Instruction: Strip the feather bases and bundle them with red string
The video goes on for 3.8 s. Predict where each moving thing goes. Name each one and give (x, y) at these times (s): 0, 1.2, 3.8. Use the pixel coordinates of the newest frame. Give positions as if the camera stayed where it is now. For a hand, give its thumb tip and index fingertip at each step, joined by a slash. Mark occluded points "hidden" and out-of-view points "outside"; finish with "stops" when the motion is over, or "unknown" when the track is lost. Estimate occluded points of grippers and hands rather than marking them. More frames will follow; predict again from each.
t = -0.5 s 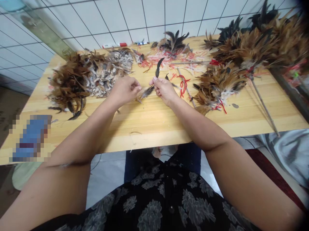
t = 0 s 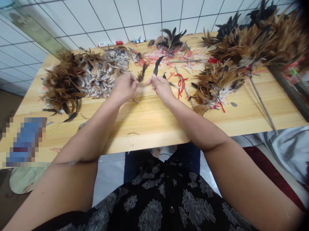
black feather bunch: hidden (137, 69) (158, 60)
left hand: (138, 84)/(136, 84) (147, 82)/(137, 84) (164, 61)/(155, 61)

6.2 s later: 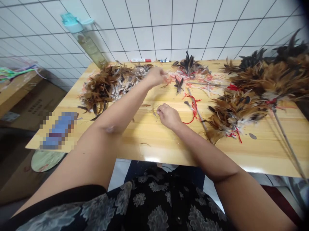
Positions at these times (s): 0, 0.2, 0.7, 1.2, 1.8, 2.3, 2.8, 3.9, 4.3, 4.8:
small brown feather bunch: (154, 112) (154, 112) (154, 112) (154, 112) (156, 112) (155, 109) (154, 102) (157, 99) (151, 104) (153, 102)
left hand: (166, 80)/(164, 76) (131, 78)/(131, 78) (129, 98)/(127, 98) (147, 112)/(146, 111) (155, 111)/(153, 112) (153, 105)/(148, 107) (154, 105)/(153, 108) (157, 101)/(148, 104) (159, 102)/(150, 104) (164, 104)/(153, 106)
right hand: (159, 112)/(155, 113) (159, 111)/(156, 112) (173, 103)/(172, 105) (172, 106)/(171, 107) (159, 114)/(160, 114) (155, 114)/(157, 110) (149, 104)/(156, 115) (153, 98)/(159, 110) (148, 103)/(154, 113) (146, 105)/(154, 113)

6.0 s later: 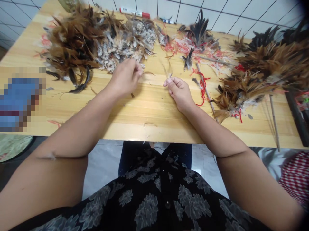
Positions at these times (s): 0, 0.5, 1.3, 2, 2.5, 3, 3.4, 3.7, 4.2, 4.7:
small brown feather bunch: (168, 69) (161, 72) (161, 71) (151, 71) (154, 72) (158, 73) (167, 68) (167, 68) (165, 68) (164, 70)
left hand: (148, 74)/(137, 74) (165, 76)/(153, 77) (168, 81)/(154, 81) (161, 73)/(149, 80) (165, 78)/(151, 82) (169, 82)/(156, 84) (129, 67)/(124, 71) (122, 87)/(128, 88) (124, 61)/(115, 63) (137, 65)/(127, 64)
right hand: (161, 73)/(164, 86) (156, 76)/(156, 89) (150, 77)/(159, 91) (147, 84)/(156, 90) (147, 84)/(156, 89) (147, 82)/(157, 92) (157, 74)/(162, 87) (158, 74)/(163, 87) (158, 77)/(163, 88) (158, 77)/(161, 88)

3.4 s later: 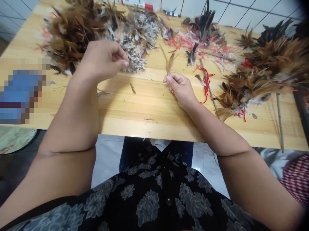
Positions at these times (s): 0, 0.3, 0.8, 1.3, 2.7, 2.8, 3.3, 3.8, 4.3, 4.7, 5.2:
small brown feather bunch: (169, 64) (170, 63) (168, 63) (167, 65) (167, 65) (166, 65) (162, 68) (167, 63) stops
left hand: (130, 62)/(126, 66) (124, 83)/(129, 84) (126, 56)/(116, 58) (139, 60)/(129, 59) (162, 70)/(148, 71) (163, 70)/(149, 71) (165, 77)/(153, 73) (147, 56)/(134, 56) (128, 51)/(119, 57) (139, 55)/(130, 56) (156, 74)/(154, 77)
right hand: (159, 69)/(165, 83) (161, 69)/(165, 83) (161, 72)/(165, 84) (160, 73)/(163, 85) (155, 69)/(161, 82) (155, 70)/(161, 82) (150, 74)/(160, 85) (155, 70)/(163, 84) (161, 70)/(164, 83) (159, 69)/(163, 83) (157, 69)/(162, 82)

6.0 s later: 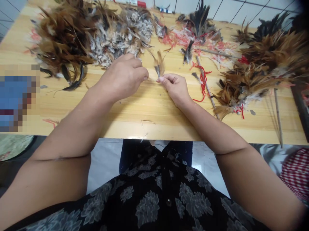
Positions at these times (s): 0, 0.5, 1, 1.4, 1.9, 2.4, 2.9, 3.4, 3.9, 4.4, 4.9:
small brown feather bunch: (159, 66) (155, 70) (171, 55) (161, 64) (154, 69) (159, 67) (159, 65) (164, 61) stops
left hand: (146, 78)/(142, 83) (149, 77)/(144, 81) (153, 77)/(146, 68) (154, 80)/(150, 82) (152, 81)/(150, 82) (152, 79)/(154, 77) (149, 71)/(145, 73) (124, 58)/(120, 57) (129, 64)/(131, 60) (136, 61)/(137, 63) (135, 77)/(127, 76)
right hand: (148, 72)/(156, 82) (146, 77)/(156, 85) (158, 60)/(164, 76) (149, 70)/(158, 82) (145, 77)/(155, 85) (146, 79)/(155, 86) (148, 74)/(157, 85) (154, 70)/(161, 83) (148, 72)/(159, 84) (150, 72)/(159, 84) (150, 70)/(160, 84)

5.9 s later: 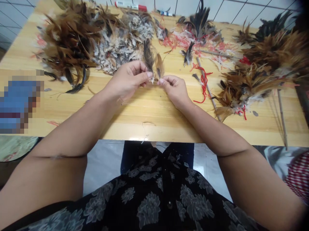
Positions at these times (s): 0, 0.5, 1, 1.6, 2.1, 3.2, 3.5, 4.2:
small brown feather bunch: (159, 65) (154, 66) (155, 66) (162, 60) (161, 62) (160, 63) (155, 66) (166, 57)
left hand: (160, 73)/(144, 75) (160, 77)/(147, 76) (158, 72)/(147, 73) (155, 75)/(148, 76) (154, 71)/(148, 74) (159, 74)/(152, 79) (166, 77)/(154, 81) (161, 80)/(153, 78)
right hand: (149, 74)/(157, 85) (147, 79)/(153, 86) (147, 77)/(157, 86) (151, 71)/(162, 84) (151, 71)/(160, 83) (149, 75)/(161, 85) (145, 80)/(158, 89) (154, 69)/(162, 82)

